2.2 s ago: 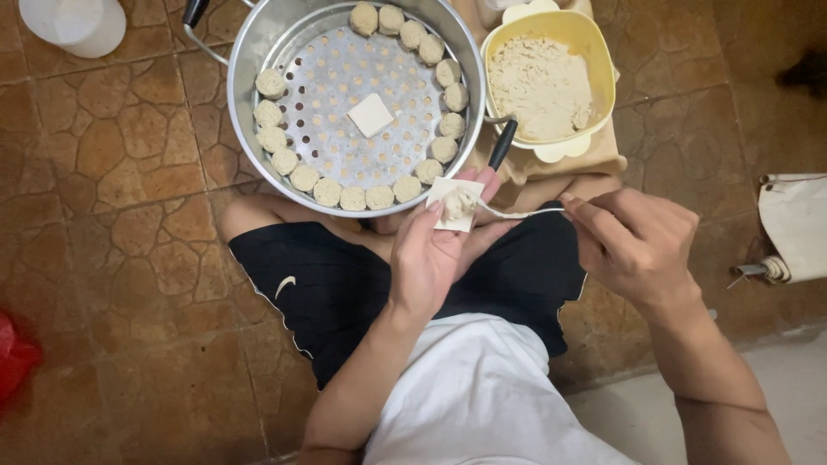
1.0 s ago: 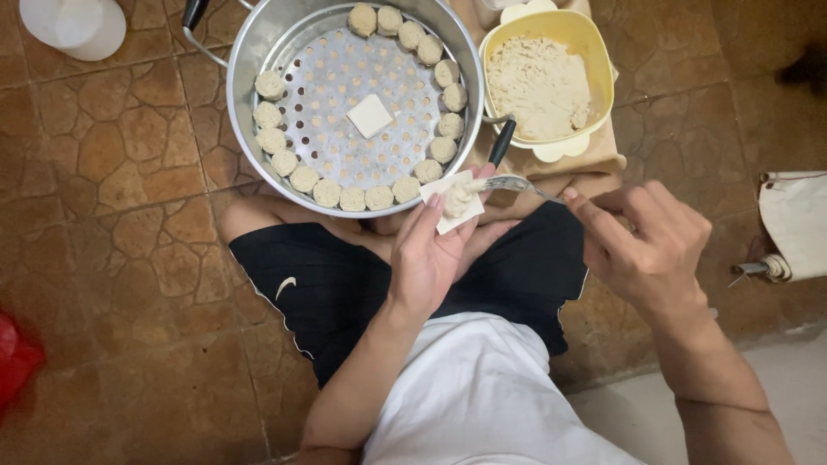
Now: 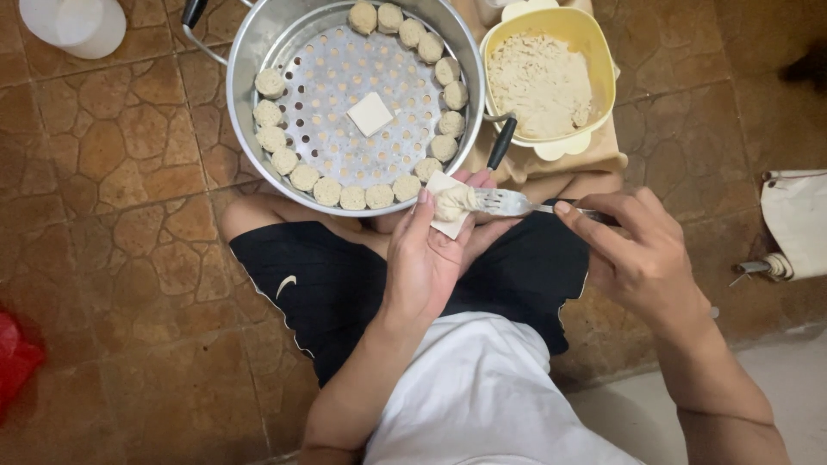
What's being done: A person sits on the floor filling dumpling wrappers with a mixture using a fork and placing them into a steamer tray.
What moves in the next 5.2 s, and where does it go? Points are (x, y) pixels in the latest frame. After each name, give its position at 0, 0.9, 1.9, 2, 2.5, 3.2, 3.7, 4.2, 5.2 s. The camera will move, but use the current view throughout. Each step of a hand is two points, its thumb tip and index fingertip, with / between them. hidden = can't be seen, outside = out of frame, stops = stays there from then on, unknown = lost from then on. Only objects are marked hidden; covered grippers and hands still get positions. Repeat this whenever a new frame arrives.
metal fork: (545, 208) (551, 210) (555, 205) (554, 205) (565, 208) (560, 215) (565, 208) (561, 210) (572, 216)
square dumpling wrapper with filling: (450, 204) (455, 205) (461, 203) (460, 203) (461, 207) (466, 207) stops
left hand: (427, 194)/(465, 170) (444, 200)/(481, 175) (444, 201)/(481, 173) (442, 200)/(481, 172) (454, 229)/(484, 176) (449, 197)/(486, 179) (454, 208)/(488, 182) (449, 199)/(486, 172) (450, 204)/(484, 171)
right hand: (577, 229)/(560, 204) (601, 212)/(572, 200) (587, 209)/(578, 204) (591, 210)/(580, 207) (618, 206)/(593, 202) (600, 215)/(581, 210) (612, 202)/(590, 201) (604, 216)/(586, 215) (617, 216)/(594, 216)

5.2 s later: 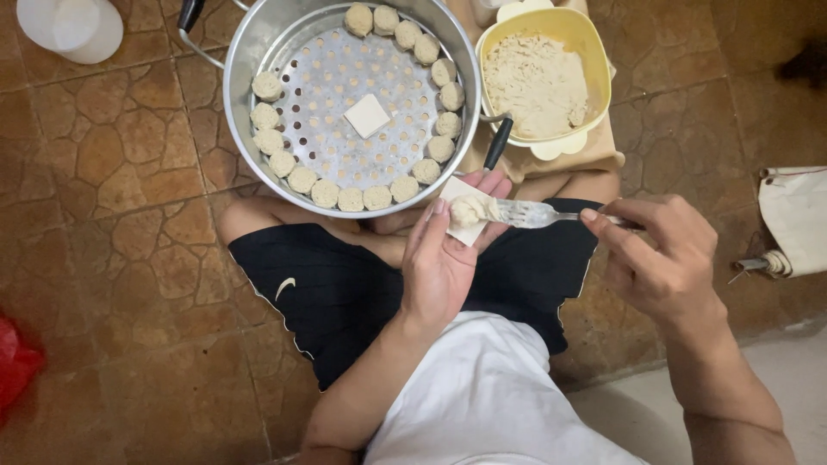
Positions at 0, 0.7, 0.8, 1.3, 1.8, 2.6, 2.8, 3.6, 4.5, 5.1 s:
metal fork: (567, 216) (563, 217) (563, 216) (572, 202) (570, 202) (572, 217) (601, 207) (588, 123) (562, 127) (562, 122)
square dumpling wrapper with filling: (464, 211) (468, 202) (467, 202) (470, 199) (470, 201) (467, 196) (454, 189) (422, 161) (423, 148) (420, 149)
left hand: (446, 206)/(479, 172) (452, 205)/(486, 173) (452, 206)/(484, 173) (455, 210)/(474, 194) (452, 207)/(481, 185) (448, 197)/(482, 166) (435, 192)/(471, 160) (406, 152)/(430, 135) (406, 139)/(431, 126) (404, 139)/(428, 126)
right hand: (612, 215)/(589, 215) (606, 218)/(583, 212) (608, 220)/(581, 210) (628, 208)/(594, 201) (613, 204)/(598, 209) (610, 206)/(599, 213) (631, 202)/(627, 202) (602, 120)/(618, 124) (573, 123)/(592, 119) (575, 118)/(590, 116)

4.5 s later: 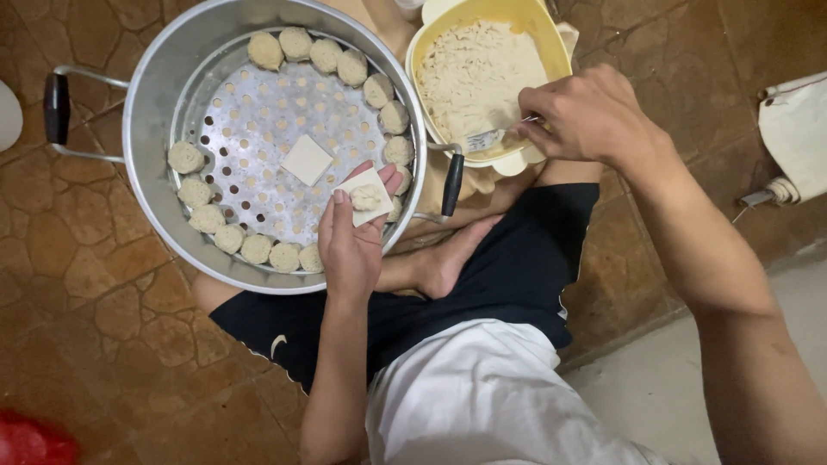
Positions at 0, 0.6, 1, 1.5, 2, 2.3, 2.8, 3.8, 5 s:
metal fork: (517, 127) (517, 121) (522, 119) (500, 171) (456, 216) (450, 228) (453, 237) (481, 237) (493, 247)
square dumpling wrapper with filling: (364, 196) (361, 198) (365, 201) (381, 212) (380, 246) (365, 262) (351, 271) (368, 293) (385, 283)
left hand: (342, 194)/(369, 166) (339, 196)/(366, 167) (344, 200)/(370, 169) (366, 214)/(386, 177) (365, 244)/(384, 197) (341, 260)/(357, 211) (325, 280)/(349, 229) (369, 326)/(383, 245) (360, 289)/(398, 290)
right hand: (528, 121)/(548, 113) (530, 115)/(546, 110) (534, 115)/(546, 115) (518, 165)/(519, 164) (463, 206)/(467, 202) (458, 218)/(462, 213) (477, 222)/(478, 232) (517, 225)/(495, 230) (523, 222)/(510, 232)

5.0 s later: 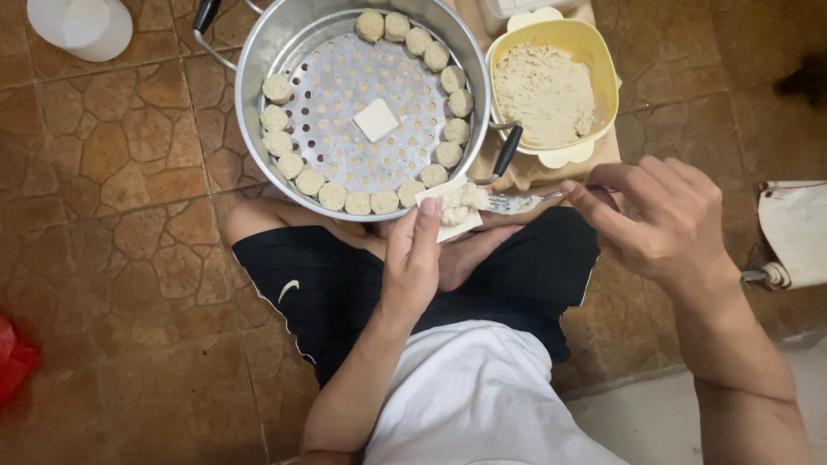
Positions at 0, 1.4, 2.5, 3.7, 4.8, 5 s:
metal fork: (550, 196) (559, 199) (558, 211) (566, 205) (562, 219) (547, 223)
square dumpling wrapper with filling: (450, 209) (457, 211) (459, 214) (470, 215) (464, 216) (458, 212)
left hand: (430, 205)/(457, 223) (434, 219)/(464, 190) (436, 205)/(477, 181) (455, 220)/(491, 197) (445, 206)/(478, 185) (438, 203)/(477, 184)
right hand: (581, 178)/(569, 181) (591, 205)/(573, 198) (602, 214)/(568, 202) (603, 222)/(582, 204) (606, 223)/(574, 212) (578, 236)/(559, 218)

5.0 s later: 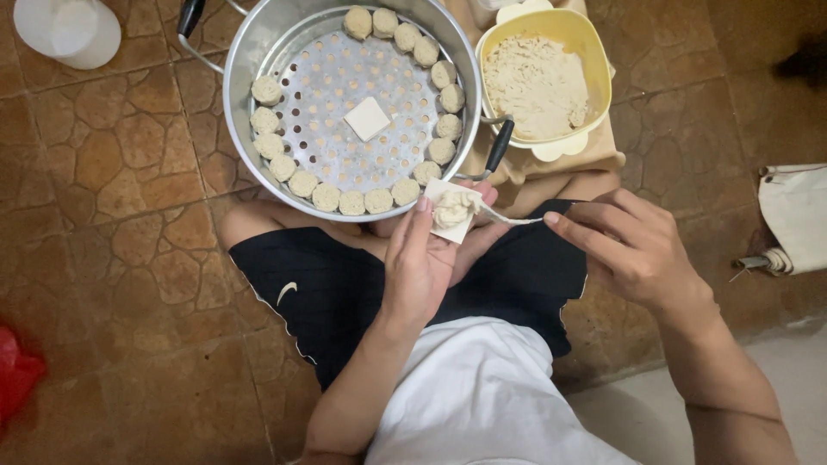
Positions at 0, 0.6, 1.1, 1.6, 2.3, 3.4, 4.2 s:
metal fork: (540, 220) (551, 215) (555, 204) (556, 208) (554, 208) (563, 224) (561, 222)
square dumpling wrapper with filling: (450, 211) (458, 217) (456, 216) (459, 218) stops
left hand: (429, 202)/(468, 182) (442, 207)/(480, 186) (448, 213)/(481, 187) (443, 216)/(484, 179) (443, 216)/(479, 182) (443, 220)/(486, 199) (438, 220)/(482, 190)
right hand: (572, 231)/(552, 215) (596, 224)/(564, 208) (595, 201)/(569, 199) (597, 210)/(579, 205) (600, 223)/(571, 207) (611, 222)/(584, 210) (598, 219)/(581, 212)

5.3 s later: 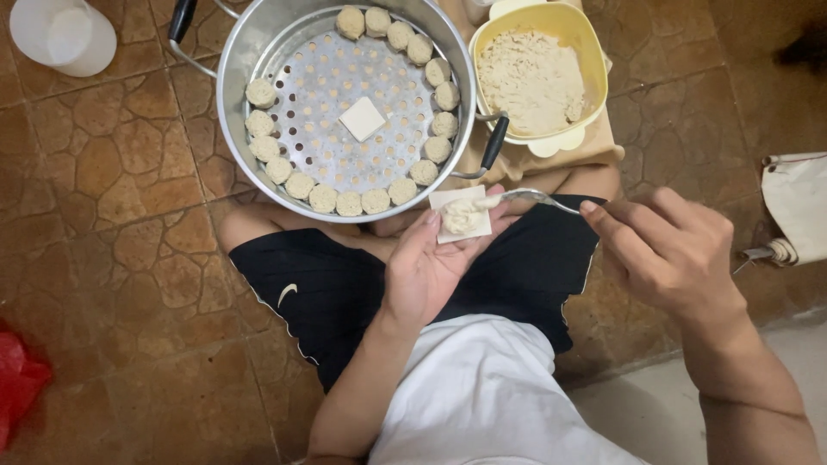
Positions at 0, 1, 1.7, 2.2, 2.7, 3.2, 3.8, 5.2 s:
metal fork: (563, 208) (563, 221) (555, 228) (579, 211) (589, 141) (585, 122) stops
square dumpling wrapper with filling: (460, 214) (455, 220) (455, 223) (456, 213) (435, 204) (439, 204) (451, 197) (454, 209)
left hand: (438, 218)/(476, 186) (432, 219)/(473, 185) (432, 220)/(470, 183) (432, 213)/(465, 176) (408, 194)/(442, 166) (423, 201)/(448, 170) (428, 196)/(449, 157) (443, 221)/(421, 219)
right hand: (604, 203)/(592, 208) (604, 233)/(576, 221) (599, 230)/(573, 222) (624, 204)/(614, 217) (611, 152)/(616, 148) (593, 133)/(595, 116) (450, 213)/(456, 163) (454, 229)/(447, 176)

